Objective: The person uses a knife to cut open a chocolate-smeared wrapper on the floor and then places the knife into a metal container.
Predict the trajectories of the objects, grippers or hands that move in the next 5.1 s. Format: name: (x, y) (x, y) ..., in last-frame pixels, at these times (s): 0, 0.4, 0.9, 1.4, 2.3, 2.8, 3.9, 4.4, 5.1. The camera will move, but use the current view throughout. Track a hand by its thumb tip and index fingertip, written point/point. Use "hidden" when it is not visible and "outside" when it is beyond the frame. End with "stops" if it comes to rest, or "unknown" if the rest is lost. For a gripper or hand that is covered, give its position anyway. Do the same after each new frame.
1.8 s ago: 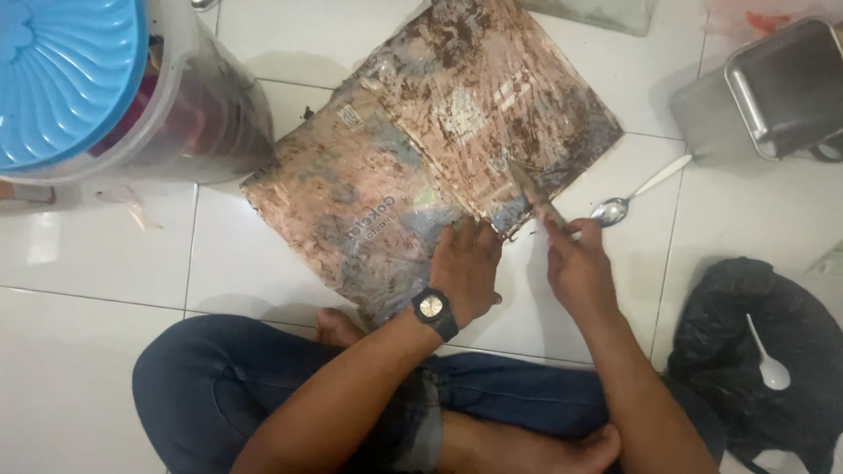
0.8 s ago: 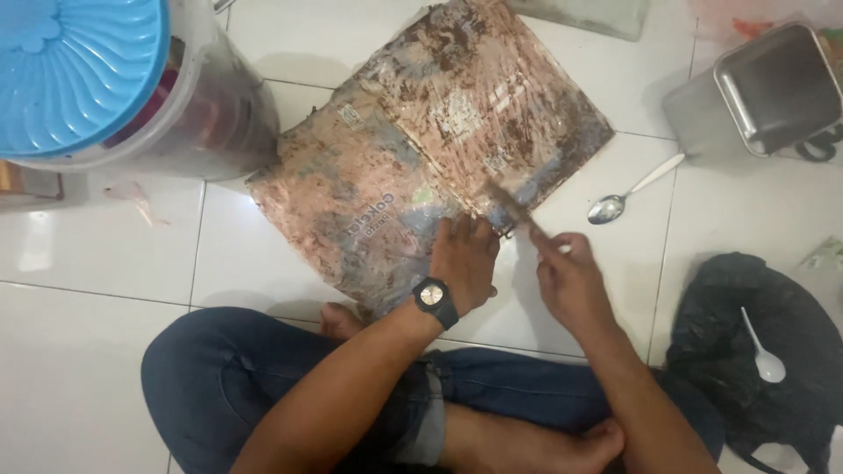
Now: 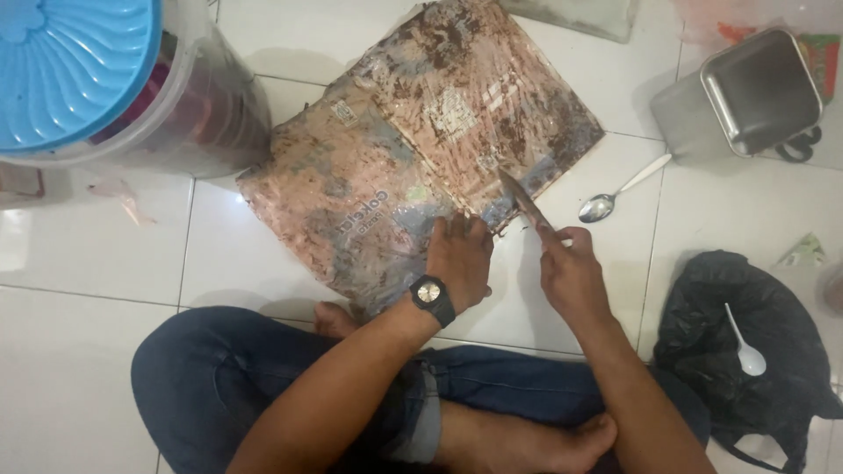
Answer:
kitchen knife: (529, 207) (568, 177) (573, 173) (504, 185) (498, 189) (507, 187) (489, 169) (491, 174) (509, 138)
left hand: (487, 296)/(485, 238) (486, 296)/(485, 239) (487, 294)/(486, 238) (495, 277)/(489, 232) (486, 270)/(474, 234) (481, 277)/(471, 235) (466, 232)/(454, 219) (471, 234)/(454, 218) (458, 226)/(447, 216)
right hand: (549, 251)/(540, 226) (581, 218)/(576, 191) (582, 213)/(579, 187) (532, 226)/(517, 199) (528, 238)/(513, 210) (533, 233)/(522, 206) (511, 217)/(500, 182) (519, 223)/(508, 193) (528, 187)/(520, 162)

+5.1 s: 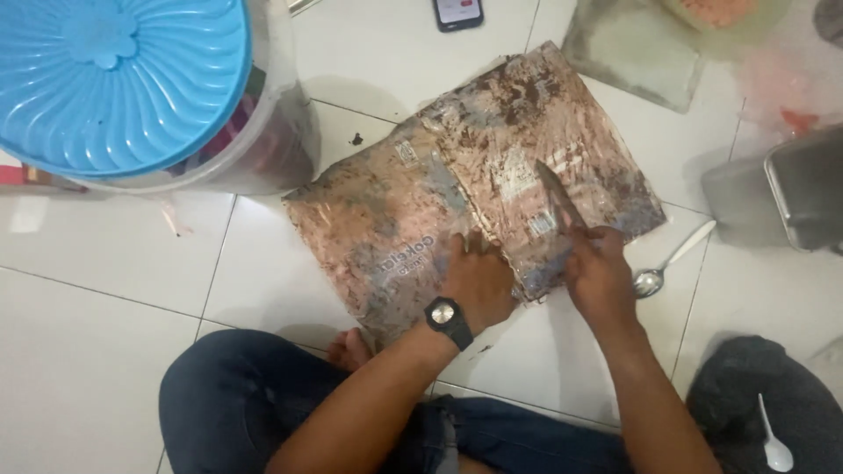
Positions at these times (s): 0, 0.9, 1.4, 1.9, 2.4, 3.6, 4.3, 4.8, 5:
kitchen knife: (565, 205) (541, 169) (540, 143) (519, 160) (495, 164) (492, 138) (497, 156) (504, 141) (534, 119)
left hand: (506, 291)/(494, 276) (503, 291)/(498, 284) (510, 288)/(506, 283) (516, 268)/(505, 239) (490, 268)/(473, 219) stops
right hand: (575, 257)/(572, 230) (550, 220)/(543, 197) (551, 196)/(550, 176) (537, 212)/(529, 185) (515, 215)/(508, 189) (504, 191)/(509, 159) (529, 196)/(530, 166) (520, 197)/(514, 165) (544, 169)/(541, 139)

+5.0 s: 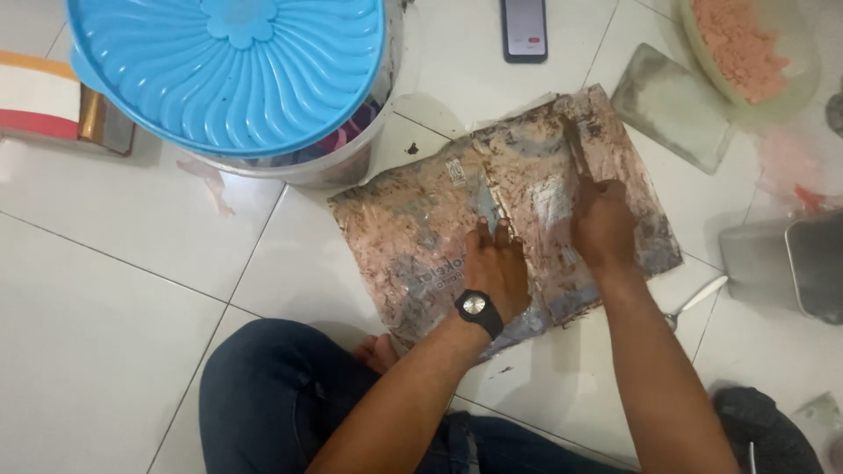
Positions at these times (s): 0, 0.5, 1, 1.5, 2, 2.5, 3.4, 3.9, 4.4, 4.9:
kitchen knife: (578, 157) (515, 186) (502, 180) (540, 164) (773, 291) (840, 330) outside (762, 362) (560, 308) (565, 315)
chocolate-smeared wrapper: (502, 219) (502, 219) (500, 219) (500, 218) (514, 236) (562, 245) (562, 245) (531, 244) (509, 231) (510, 227)
left hand: (523, 288)/(512, 243) (525, 283)/(513, 243) (526, 273)/(511, 267) (522, 268)/(514, 246) (551, 263)/(528, 228) outside outside (550, 342)/(563, 309) (538, 355)/(541, 303) (534, 359)/(542, 303)
right hand: (582, 204)/(581, 176) (531, 244)/(526, 217) (523, 230)/(516, 203) (548, 217)/(548, 188) (774, 336)/(784, 308) (831, 353)/(837, 331) outside (755, 376)/(762, 348) (571, 347)/(563, 324) (576, 354)/(571, 329)

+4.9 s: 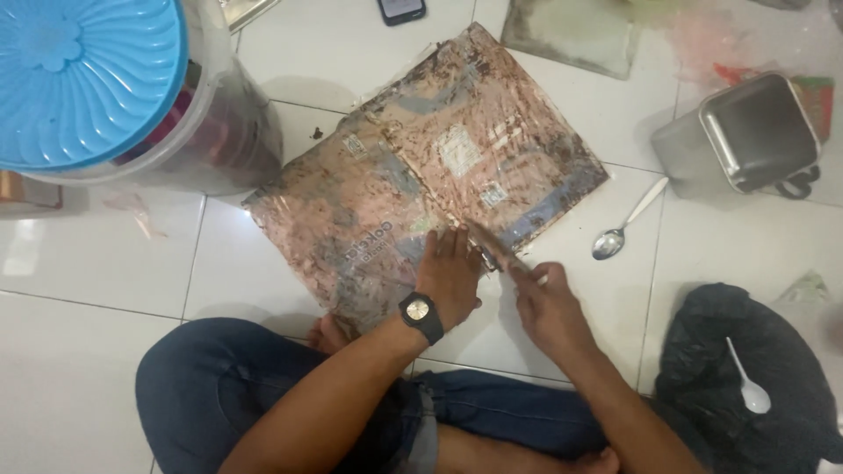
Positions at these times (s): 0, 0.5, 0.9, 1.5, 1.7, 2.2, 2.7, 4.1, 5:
kitchen knife: (503, 257) (516, 257) (496, 256) (518, 216) (473, 236) (484, 229) (566, 190) (540, 259) (535, 273)
left hand: (476, 305)/(475, 250) (472, 308)/(476, 251) (472, 315)/(475, 254) (469, 314)/(477, 253) (471, 315)/(474, 254) (471, 316)/(475, 255) (471, 311)/(474, 252) (509, 325)/(499, 274) (477, 298)/(481, 270)
right hand: (520, 292)/(512, 269) (529, 298)/(523, 271) (517, 297)/(507, 274) (534, 259)/(528, 235) (490, 274)/(483, 250) (503, 271)/(495, 246) (575, 234)/(573, 210) (560, 303)/(553, 276) (557, 313)/(548, 289)

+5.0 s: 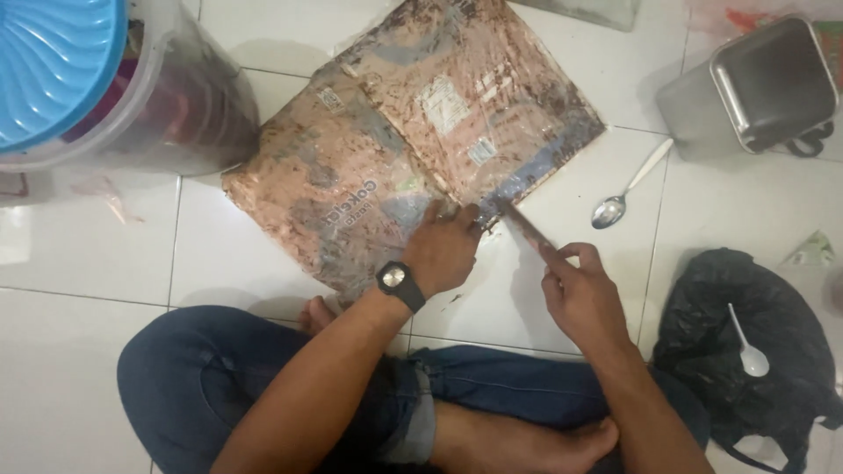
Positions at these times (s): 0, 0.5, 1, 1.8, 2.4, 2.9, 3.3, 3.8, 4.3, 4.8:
kitchen knife: (529, 232) (539, 242) (538, 236) (548, 193) (579, 173) (558, 178) (589, 160) (537, 162) (587, 132) (546, 159)
left hand: (470, 261)/(473, 232) (467, 266)/(473, 235) (470, 272)/(481, 234) (472, 272)/(480, 237) (474, 275)/(479, 237) (481, 272)/(480, 237) (483, 273)/(479, 238) (483, 270)/(479, 238) (485, 268)/(478, 238) (493, 273)/(482, 240)
right hand: (553, 272)/(543, 248) (561, 284)/(550, 258) (559, 269)/(549, 242) (564, 238)/(558, 212) (589, 220)/(587, 189) (570, 225)/(568, 199) (590, 202)/(593, 177) (553, 206)/(546, 180) (600, 176)/(600, 153) (563, 202)/(555, 179)

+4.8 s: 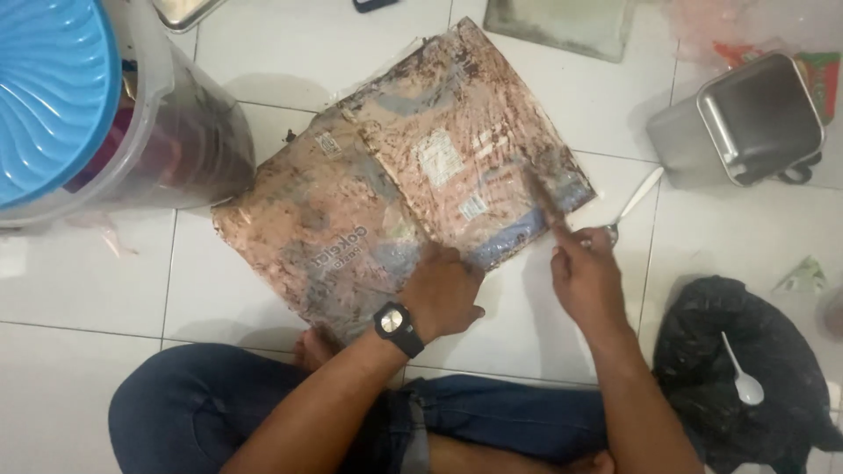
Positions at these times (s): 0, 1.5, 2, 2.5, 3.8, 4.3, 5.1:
kitchen knife: (547, 205) (610, 164) (767, 198) (775, 221) (790, 211) (814, 284) (786, 235)
left hand: (485, 316)/(477, 280) (489, 327)/(468, 292) (491, 313)/(469, 289) (766, 220)/(784, 148) (741, 172)/(744, 108) stops
right hand: (560, 251)/(554, 226) (602, 212)/(611, 187) (753, 239)/(785, 212) (786, 238)/(773, 224) (787, 272)/(792, 232) (812, 330)/(821, 302) (805, 274)/(797, 245)

